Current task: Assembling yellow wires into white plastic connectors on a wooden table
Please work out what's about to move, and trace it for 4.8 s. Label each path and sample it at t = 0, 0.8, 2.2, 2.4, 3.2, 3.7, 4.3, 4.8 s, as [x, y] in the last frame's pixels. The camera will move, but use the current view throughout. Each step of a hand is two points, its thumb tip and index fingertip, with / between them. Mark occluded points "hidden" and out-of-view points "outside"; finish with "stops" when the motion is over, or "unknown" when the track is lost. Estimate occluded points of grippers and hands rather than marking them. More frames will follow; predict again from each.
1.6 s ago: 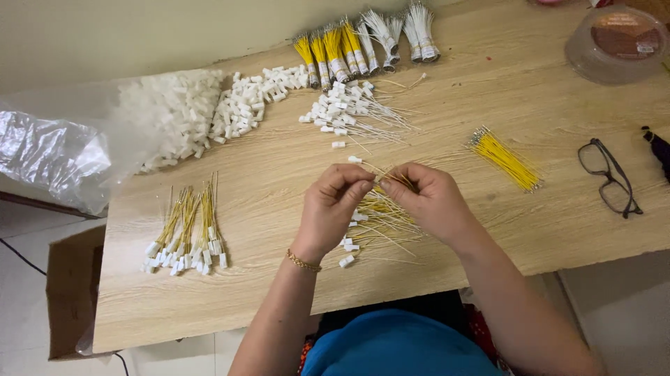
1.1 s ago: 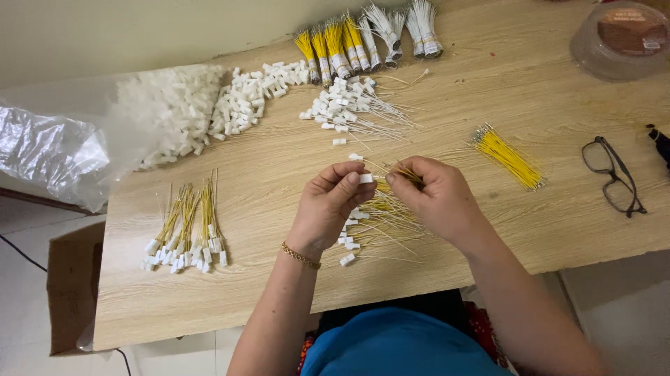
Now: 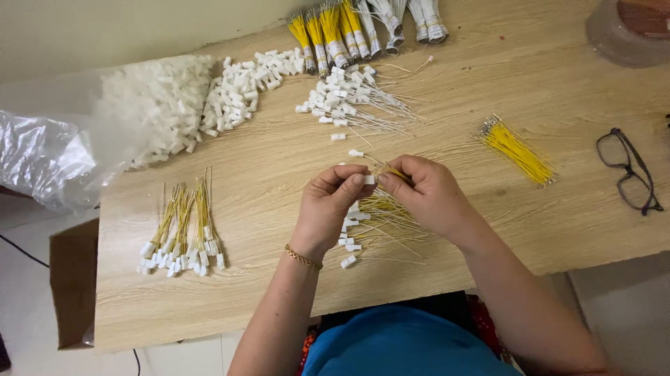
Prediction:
small bunch of yellow wires: [398, 173] [396, 170] [395, 179] [392, 163] [400, 181] [403, 186] [401, 185] [395, 183]
white connector with wire: [338, 137] [338, 137] [338, 137] [340, 137] [363, 186] [369, 191] stops
left hand: [360, 177]/[363, 170] [360, 174]/[363, 167] [338, 142]/[333, 132] [341, 143]/[336, 129] [361, 178]/[364, 169] [368, 184]/[373, 174] [363, 184]/[369, 178] [363, 186]/[367, 179]

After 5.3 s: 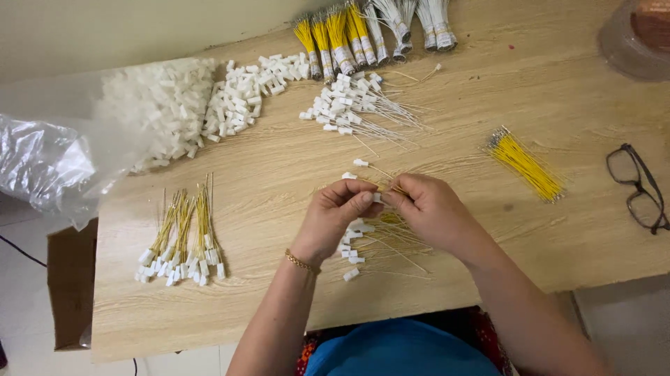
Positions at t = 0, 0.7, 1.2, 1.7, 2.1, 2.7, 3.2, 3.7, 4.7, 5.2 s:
small bunch of yellow wires: [398, 191] [419, 156] [404, 177] [403, 207] [404, 206] [412, 200] [413, 203] [420, 202] [403, 202] [399, 198]
white connector with wire: hidden [336, 115] [356, 177] [374, 202] [375, 205] [365, 199] [365, 199] [363, 199] [371, 205] [376, 201]
left hand: [370, 195]/[374, 188] [339, 114]/[336, 105] [355, 174]/[359, 160] [370, 197]/[374, 194] [370, 204]/[374, 199] [355, 199]/[361, 187] [357, 200]/[362, 183] [351, 199]/[359, 188] [360, 204]/[365, 196] [368, 200]/[371, 193]
right hand: [387, 194]/[388, 200] [412, 160]/[409, 161] [395, 175]/[388, 174] [390, 206]/[383, 206] [389, 208]/[387, 207] [391, 203]/[390, 200] [393, 204]/[391, 206] [399, 209]/[399, 209] [389, 210]/[389, 210] [389, 205]/[389, 205]

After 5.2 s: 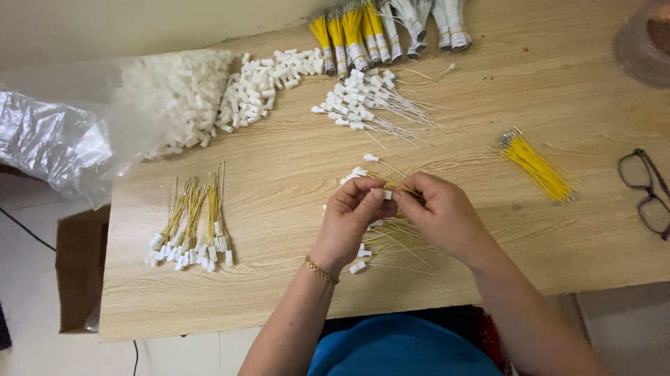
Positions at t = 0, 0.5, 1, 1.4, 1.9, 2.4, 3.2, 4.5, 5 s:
small bunch of yellow wires: [409, 191] [397, 175] [406, 164] [411, 187] [412, 205] [412, 208] [410, 202] hidden hidden
white connector with wire: [317, 110] [315, 107] [311, 122] [361, 180] [373, 196] [377, 200] [384, 200] hidden hidden
pile of connectors with yellow and white wires: [387, 228] [387, 228] [387, 228] [387, 228] [387, 228] [387, 228] [387, 228] [374, 209] [366, 202]
left hand: [378, 193]/[381, 186] [314, 119]/[312, 102] [313, 132]/[306, 120] [357, 180]/[363, 166] [368, 200]/[372, 179] [373, 201]/[377, 180] [380, 199]/[383, 183] [391, 254]/[387, 198] [389, 207]/[387, 212]
right hand: [399, 198]/[399, 198] [391, 176]/[386, 174] [399, 164]/[395, 161] [397, 184]/[394, 182] [400, 208]/[402, 200] [399, 210]/[400, 206] [403, 200]/[404, 201] [390, 201]/[386, 196] [405, 200]/[396, 192]

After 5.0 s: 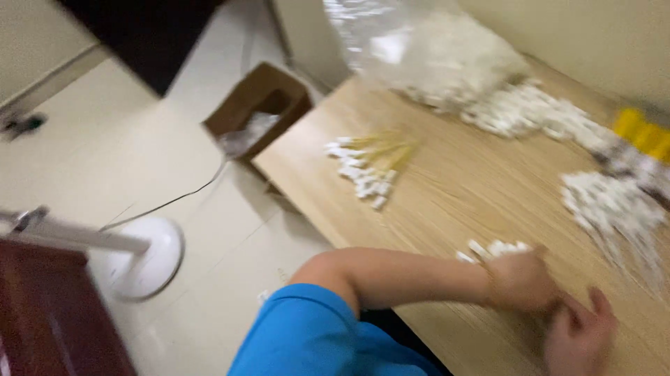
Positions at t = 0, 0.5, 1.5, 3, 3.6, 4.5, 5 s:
pile of connectors with yellow and white wires: [518, 274] [538, 265] [375, 147] [387, 147] stops
pile of connectors with white wires: [612, 214] [612, 214] [612, 214] [557, 249] [555, 258] stops
left hand: [544, 302]/[533, 302] [543, 268]/[540, 280] [397, 145]/[386, 135] [558, 248]/[572, 211] [574, 338]/[612, 332] outside outside
right hand: [567, 313]/[561, 298] [592, 331]/[595, 313] [607, 341]/[612, 328] [581, 281]/[608, 259] outside outside outside

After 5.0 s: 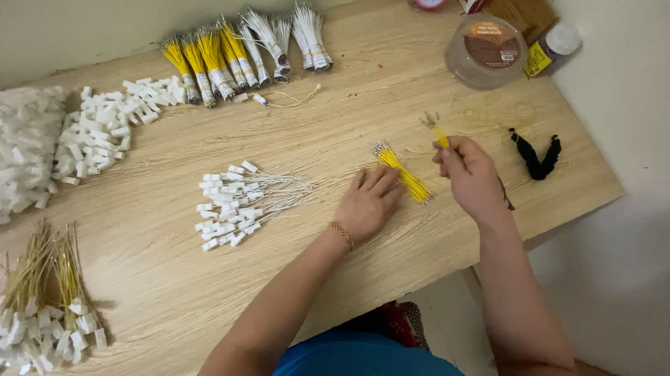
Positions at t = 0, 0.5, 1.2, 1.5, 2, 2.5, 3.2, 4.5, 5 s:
small bunch of yellow wires: [443, 141] [403, 201] [315, 296] [313, 299] [305, 315] [306, 321] [257, 289] [278, 277] [273, 264]
left hand: [397, 208]/[401, 191] [352, 235]/[354, 234] [310, 298]/[326, 276] [303, 287]/[314, 300] [291, 297]/[305, 308] [292, 304]/[308, 312] [246, 284]/[268, 296] [207, 262]/[192, 250] [201, 261]/[190, 255]
right hand: [448, 151]/[439, 147] [395, 210]/[406, 201] [307, 303]/[292, 281] [317, 310]/[311, 307] [464, 213]/[441, 185] [508, 330]/[485, 301] [268, 305]/[265, 316] [274, 284]/[273, 286] [268, 269]/[268, 270]

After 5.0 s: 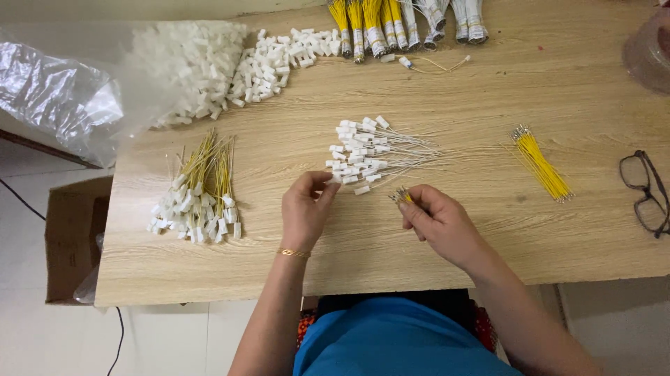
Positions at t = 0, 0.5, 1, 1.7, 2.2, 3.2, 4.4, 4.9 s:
small bunch of yellow wires: [409, 201] [406, 200] [411, 204] [404, 212] [409, 205] [393, 215] [403, 194] [401, 206]
white connector with wire: [335, 180] [380, 207] [383, 210] [377, 208] [375, 213] [377, 219] hidden hidden
white connector with wire: [362, 190] [362, 190] [362, 190] [362, 190] [362, 190] [362, 190] [366, 203] [380, 210]
left hand: [338, 185]/[331, 177] [377, 207]/[379, 199] [377, 208]/[378, 199] [364, 202]/[369, 200] [366, 205]/[369, 203] [371, 216]/[372, 217] [377, 205]/[376, 193] [381, 208]/[383, 207]
right hand: [404, 203]/[402, 205] [391, 209]/[389, 203] [392, 210]/[392, 209] [391, 216]/[394, 212] [396, 211]/[399, 211] [386, 218]/[393, 219] [396, 197]/[394, 200] [398, 208]/[396, 214]

